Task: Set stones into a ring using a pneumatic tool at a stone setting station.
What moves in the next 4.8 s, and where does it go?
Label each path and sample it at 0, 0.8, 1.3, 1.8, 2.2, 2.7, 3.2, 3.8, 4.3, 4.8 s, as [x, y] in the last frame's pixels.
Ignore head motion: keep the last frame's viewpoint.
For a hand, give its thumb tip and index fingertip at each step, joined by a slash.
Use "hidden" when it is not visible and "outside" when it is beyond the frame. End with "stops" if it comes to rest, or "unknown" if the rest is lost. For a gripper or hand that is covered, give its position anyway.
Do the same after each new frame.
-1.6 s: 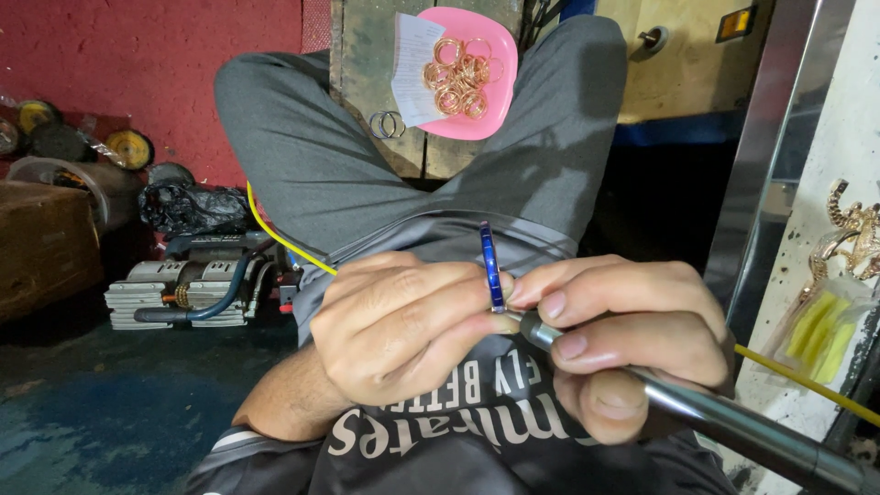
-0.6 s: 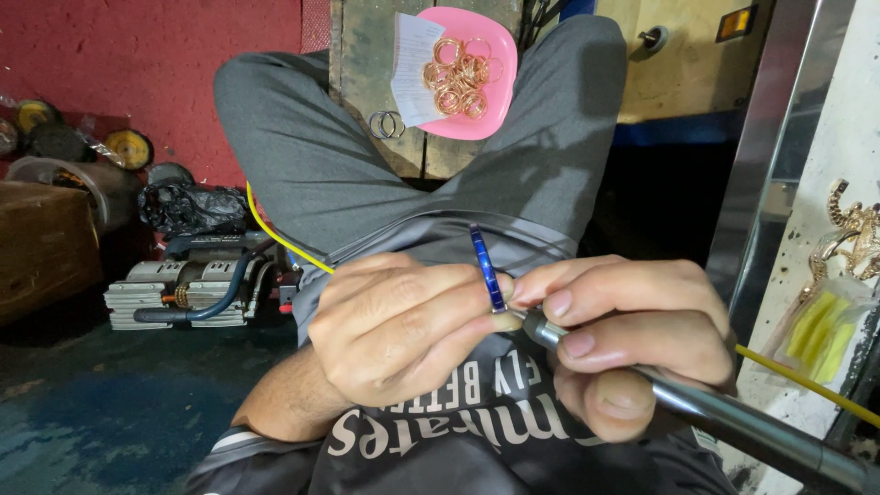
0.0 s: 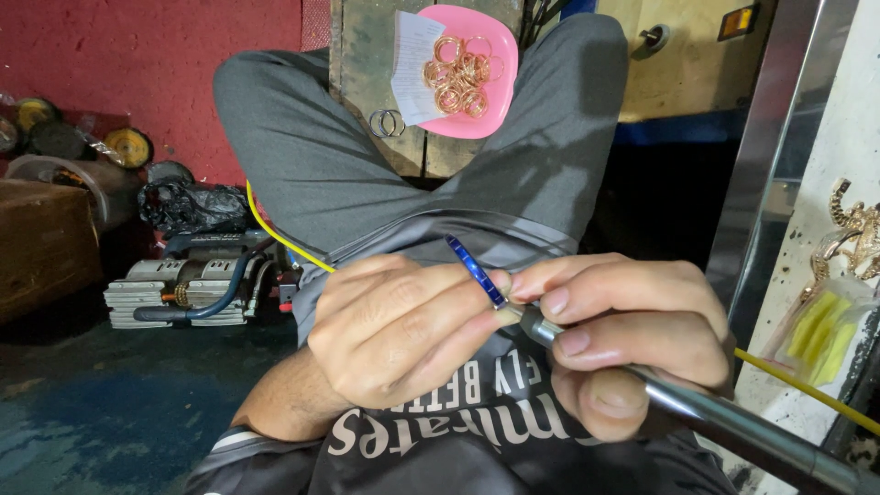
blue segmented ring: [476, 271] [468, 278] [468, 275] [470, 274] [479, 268] [490, 268] [490, 269] [478, 273] [462, 280] [458, 278]
left hand: [499, 313]/[494, 287] [505, 313]/[493, 293] [501, 311]/[492, 288] [504, 313]/[491, 286] [506, 311]/[492, 283] [502, 314]/[502, 293] [503, 319]/[499, 292] [503, 316]/[495, 291] [498, 318]/[481, 296] [499, 312]/[477, 297]
right hand: [629, 394]/[585, 339] [628, 396]/[582, 343] [621, 391]/[573, 339] [624, 391]/[575, 339] [631, 394]/[578, 339] [641, 392]/[585, 342] [636, 390]/[581, 347] [637, 395]/[583, 342] [617, 394]/[571, 342] [617, 394]/[567, 338]

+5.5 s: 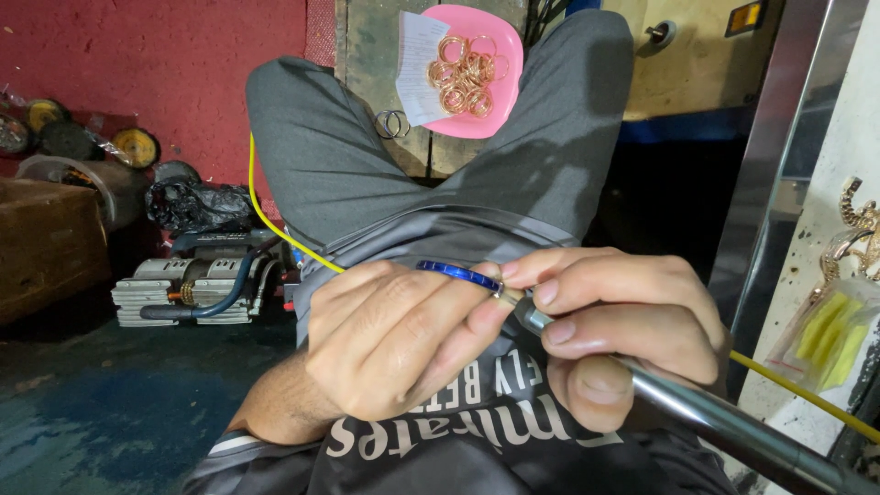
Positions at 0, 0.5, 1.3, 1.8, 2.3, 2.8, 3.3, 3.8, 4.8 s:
blue segmented ring: [459, 275] [464, 275] [474, 262] [483, 260] [486, 263] [481, 246] [495, 247] [508, 240] [501, 250]
metal pneumatic handpiece: [681, 404] [693, 404] [695, 393] [697, 391] [706, 393] [724, 391] [775, 394] [749, 390] [725, 397]
left hand: [501, 306]/[479, 291] [505, 309]/[482, 289] [503, 307]/[489, 278] [508, 305]/[492, 278] [505, 307]/[497, 284] [507, 296]/[489, 278] [509, 297]/[493, 267] [511, 291]/[494, 248] [520, 304]/[498, 256]
right hand: [618, 377]/[564, 332] [626, 380]/[574, 333] [626, 368]/[573, 326] [627, 366]/[575, 325] [635, 368]/[579, 328] [652, 349]/[659, 305] [735, 431]/[655, 286] [707, 407]/[608, 304] [656, 380]/[581, 315]

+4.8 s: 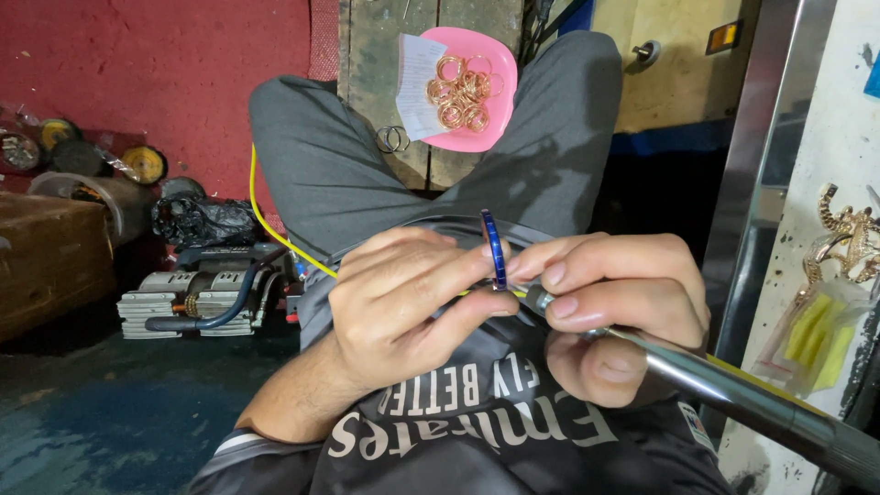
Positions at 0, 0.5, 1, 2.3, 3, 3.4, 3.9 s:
blue segmented ring: [494, 250] [496, 252] [493, 258] [500, 261] [497, 262] [483, 269] [469, 268]
metal pneumatic handpiece: [694, 374] [695, 378] [688, 379] [677, 377] [675, 376] [672, 371] [665, 368]
left hand: [512, 301]/[490, 256] [512, 306]/[498, 270] [508, 314]/[493, 281] [509, 319]/[499, 283] [508, 321]/[496, 284] [510, 322]/[495, 288] [505, 314]/[490, 287]
right hand: [630, 358]/[567, 307] [644, 370]/[578, 315] [637, 377]/[573, 326] [628, 365]/[568, 327] [626, 368]/[567, 324] [626, 362]/[568, 320] [614, 350]/[559, 316]

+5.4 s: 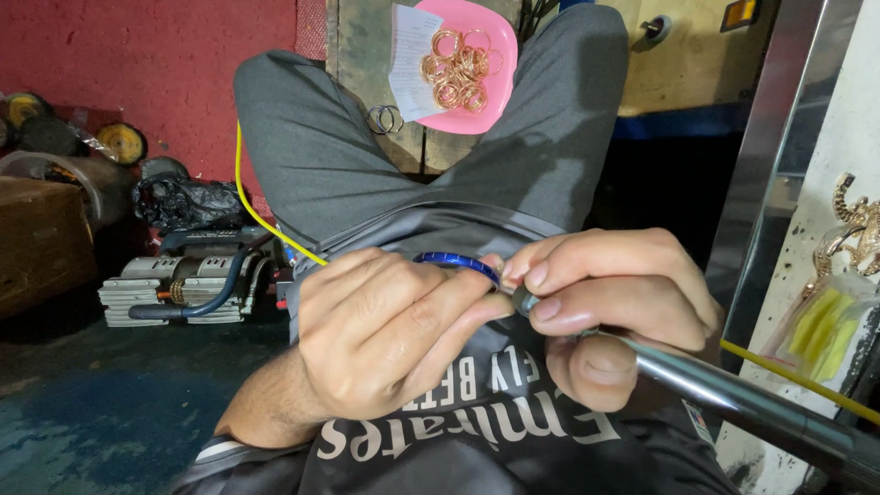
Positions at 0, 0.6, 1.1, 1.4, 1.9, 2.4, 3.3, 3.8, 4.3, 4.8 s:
blue segmented ring: [458, 265] [459, 264] [466, 264] [469, 265] [476, 266] [480, 266] [464, 277] [460, 291] stops
metal pneumatic handpiece: [685, 377] [686, 379] [689, 384] [692, 386] [697, 393] [705, 390] [712, 394] [697, 408] [693, 408] [687, 405]
left hand: [507, 303]/[487, 280] [506, 307]/[490, 284] [508, 311]/[487, 288] [509, 317]/[489, 291] [507, 321]/[490, 292] [507, 318]/[489, 287] [499, 315]/[487, 299] [500, 309]/[488, 299] [502, 305]/[488, 296] [501, 296]/[491, 287]
right hand: [614, 349]/[551, 312] [622, 355]/[557, 313] [628, 360]/[559, 319] [635, 368]/[563, 323] [638, 376]/[562, 328] [649, 380]/[562, 328] [658, 391]/[578, 331] [642, 403]/[572, 340] [636, 408]/[567, 339] [629, 401]/[562, 335]

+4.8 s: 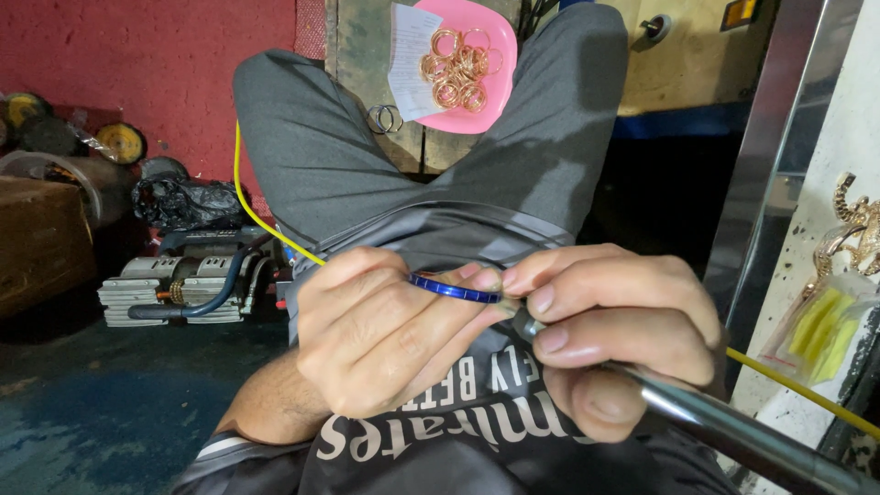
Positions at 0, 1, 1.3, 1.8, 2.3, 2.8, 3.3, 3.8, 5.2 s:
blue segmented ring: [455, 287] [460, 280] [460, 279] [463, 277] [465, 275] [465, 275] [463, 277] [462, 279] [490, 268]
metal pneumatic handpiece: [685, 408] [686, 406] [686, 406] [691, 403] [691, 397] [689, 397] [685, 398] [683, 403] [697, 392]
left hand: [499, 298]/[488, 288] [499, 311]/[491, 292] [498, 313]/[488, 291] [498, 318]/[491, 293] [498, 318]/[492, 291] [496, 319]/[489, 293] [495, 318]/[489, 296] [498, 317]/[489, 293] [501, 326]/[489, 295]
right hand: [626, 404]/[560, 337] [632, 401]/[563, 341] [633, 403]/[563, 340] [636, 401]/[565, 337] [634, 391]/[566, 335] [633, 391]/[564, 335] [630, 388]/[562, 334] [627, 398]/[559, 339] [637, 380]/[569, 335]

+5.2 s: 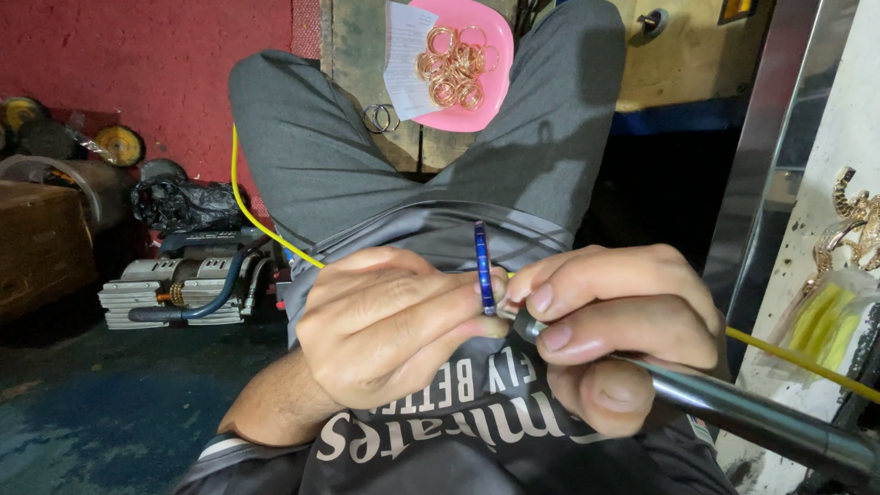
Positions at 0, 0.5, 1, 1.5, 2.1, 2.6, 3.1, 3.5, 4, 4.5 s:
blue segmented ring: [484, 268] [487, 269] [482, 268] [468, 271] [460, 269] [451, 273] [448, 267] stops
metal pneumatic handpiece: [690, 395] [693, 399] [691, 395] [686, 390] [679, 382] [676, 381] [674, 378] [668, 375] [670, 372] [685, 377]
left hand: [496, 327]/[483, 296] [497, 328]/[487, 296] [497, 323]/[484, 294] [497, 321]/[485, 291] [494, 314]/[481, 288] [495, 306]/[479, 282] [489, 301]/[478, 281] [487, 294]/[473, 279] stops
right hand: [629, 384]/[563, 337] [633, 389]/[563, 341] [634, 383]/[563, 336] [623, 377]/[558, 332] [617, 364]/[550, 323] [606, 354]/[545, 319] [602, 350]/[539, 312] [596, 344]/[530, 307] [597, 338]/[532, 304] [600, 338]/[538, 300]

